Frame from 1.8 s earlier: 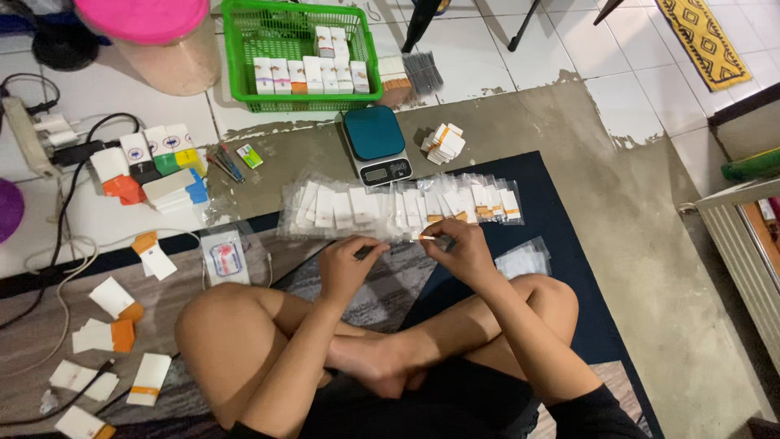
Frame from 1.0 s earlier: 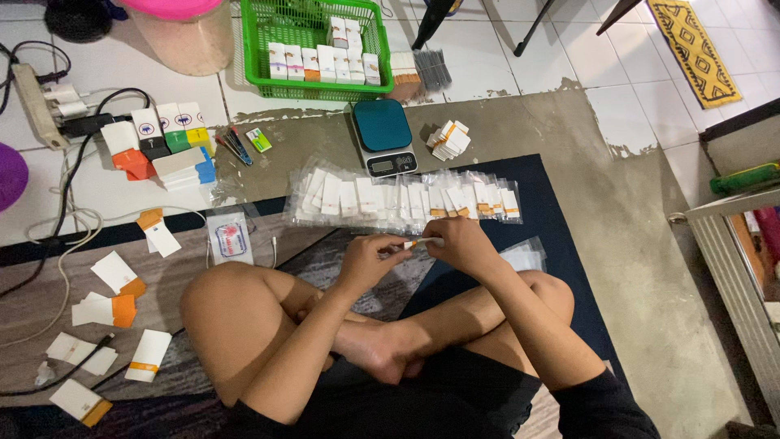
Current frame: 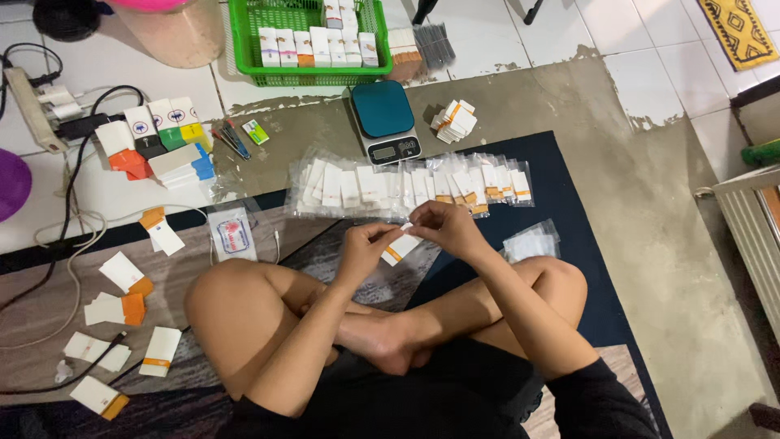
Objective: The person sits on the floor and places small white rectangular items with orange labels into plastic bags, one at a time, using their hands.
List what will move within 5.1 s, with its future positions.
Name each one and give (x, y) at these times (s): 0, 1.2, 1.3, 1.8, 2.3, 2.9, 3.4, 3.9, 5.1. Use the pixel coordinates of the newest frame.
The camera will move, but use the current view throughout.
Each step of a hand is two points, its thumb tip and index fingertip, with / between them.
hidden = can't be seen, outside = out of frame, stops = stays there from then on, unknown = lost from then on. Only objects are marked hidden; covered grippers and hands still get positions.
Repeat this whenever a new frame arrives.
white packet with orange label: (400, 249) (462, 252) (483, 254) (536, 191) (515, 186) stops
clear plastic bag: (399, 249) (462, 246) (483, 247) (535, 187) (514, 183) stops
clear plastic bag: hidden hidden hidden hidden hidden (539, 247) (513, 249) (446, 262) (408, 222)
left hand: (402, 231)/(401, 229) (459, 249)/(455, 247) (476, 253)/(472, 250) (502, 297)/(494, 273) (499, 292)/(492, 269) (503, 294)/(494, 272) (489, 275)/(479, 238) (446, 271)/(445, 265) (404, 221)/(405, 220)
right hand: (408, 235)/(412, 223) (468, 250)/(467, 246) (487, 253)/(489, 249) (536, 190)/(537, 187) (536, 184)/(541, 179) (551, 251)/(551, 252) (526, 268)/(526, 264) (453, 255)/(450, 235) (461, 125)/(465, 112)

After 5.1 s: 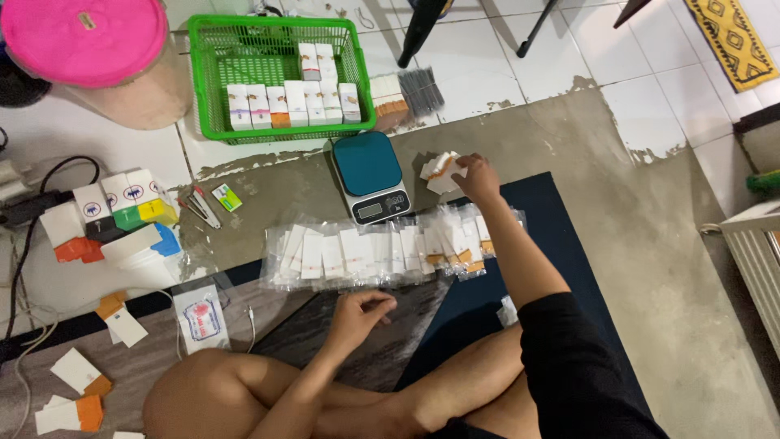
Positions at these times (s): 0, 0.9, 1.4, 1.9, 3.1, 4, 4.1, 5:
white packet with orange label: (452, 171) (446, 173) (430, 258) (377, 306) (410, 309) (399, 341) (398, 357) (462, 312)
clear plastic bag: (399, 305) (394, 301) (375, 281) (354, 285) (384, 307) (398, 339) (399, 353) (459, 311)
left hand: (394, 304)/(395, 301) (385, 299)/(388, 300) (371, 283)/(372, 287) (349, 291)/(351, 291) (385, 319)/(383, 312) (410, 336)/(410, 329) (418, 342)/(421, 336) (485, 329)/(479, 327)
right hand: (455, 176)/(458, 162) (445, 178)/(455, 164) (425, 263)/(429, 257) (394, 318)/(393, 309) (430, 320)/(425, 317) (435, 333)/(428, 333) (438, 353)/(430, 356) (493, 322)/(486, 316)

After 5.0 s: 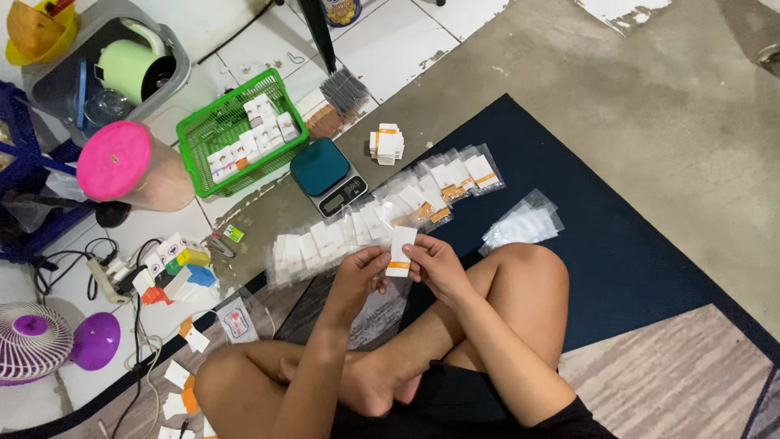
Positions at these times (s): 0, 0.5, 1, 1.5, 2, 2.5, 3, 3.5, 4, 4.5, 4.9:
white packet with orange label: (401, 251) (414, 242) (492, 164) (477, 169) stops
clear plastic bag: (400, 251) (414, 239) (489, 158) (476, 167) stops
clear plastic bag: hidden hidden hidden (528, 209) (544, 216) (561, 218) (407, 273) (355, 283) (345, 260) (340, 261) (339, 258)
left hand: (390, 254)/(393, 255) (405, 252)/(403, 253) (465, 318)/(446, 286) (462, 313)/(445, 280) (461, 316)/(445, 284) (456, 319)/(440, 286) (416, 286)/(411, 272) (346, 280)/(348, 277) (339, 263)/(338, 263) (332, 261)/(334, 266) (331, 259)/(332, 262)
right hand: (402, 246)/(398, 244) (412, 238)/(411, 233) (491, 160)/(493, 157) (535, 194)/(546, 194) (561, 216)/(560, 217) (586, 215)/(585, 216) (410, 277)/(424, 284) (361, 270)/(364, 270) (392, 142)/(403, 138) (378, 142)/(399, 132) (382, 138)/(395, 132)

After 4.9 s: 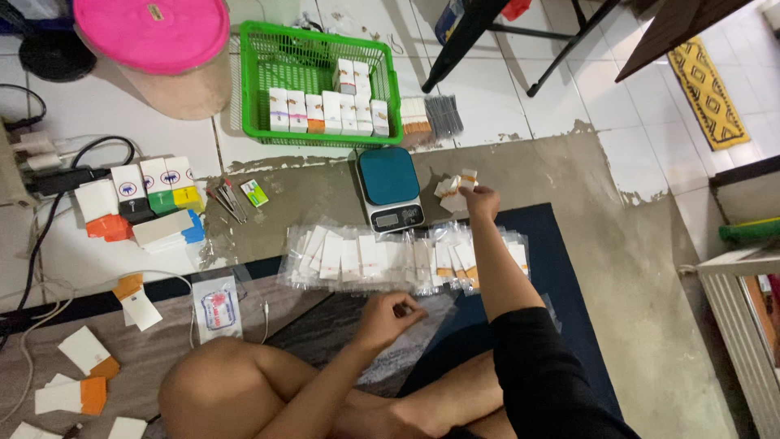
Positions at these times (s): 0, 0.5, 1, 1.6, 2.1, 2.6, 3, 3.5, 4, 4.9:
white packet with orange label: (468, 182) (402, 323) (398, 329) (467, 302) (469, 316) (460, 327) (449, 343) (432, 326) (422, 344) (517, 317)
clear plastic bag: (435, 312) (391, 276) (380, 291) (419, 311) (434, 323) (429, 325) (437, 336) (425, 326) (419, 339) (513, 309)
left hand: (427, 310)/(419, 310) (385, 276)/(381, 269) (372, 291)/(372, 289) (412, 323)/(413, 319) (427, 342)/(425, 335) (424, 340)/(423, 332) (427, 336)/(431, 333) (423, 332)/(419, 324) (436, 327)/(434, 323) (523, 329)/(517, 310)
right hand: (461, 188)/(472, 189) (407, 328)/(413, 323) (409, 336)/(408, 326) (467, 312)/(468, 306) (473, 325)/(472, 315) (471, 333)/(466, 325) (460, 345)/(455, 335) (455, 323)/(457, 313) (447, 346)/(436, 340) (527, 322)/(530, 316)

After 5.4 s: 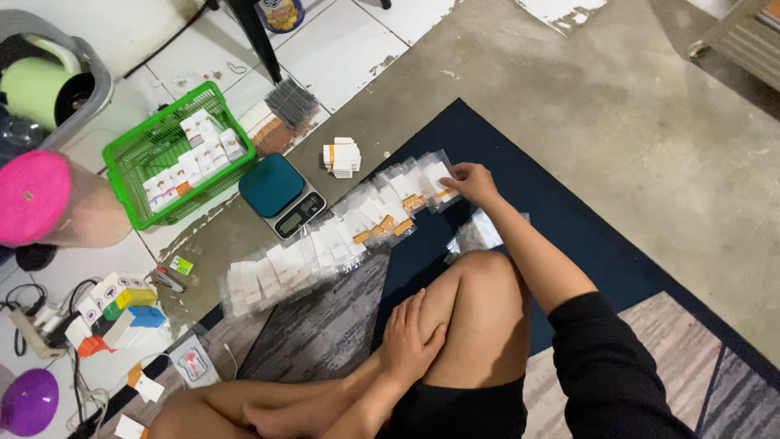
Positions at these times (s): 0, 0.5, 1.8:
clear plastic bag: (512, 237) (518, 237) (317, 339)
left hand: (441, 324)/(423, 291) (439, 329)/(423, 295) (289, 344)/(302, 347)
right hand: (440, 180)/(448, 173) (516, 239)/(525, 231) (348, 318)/(353, 316)

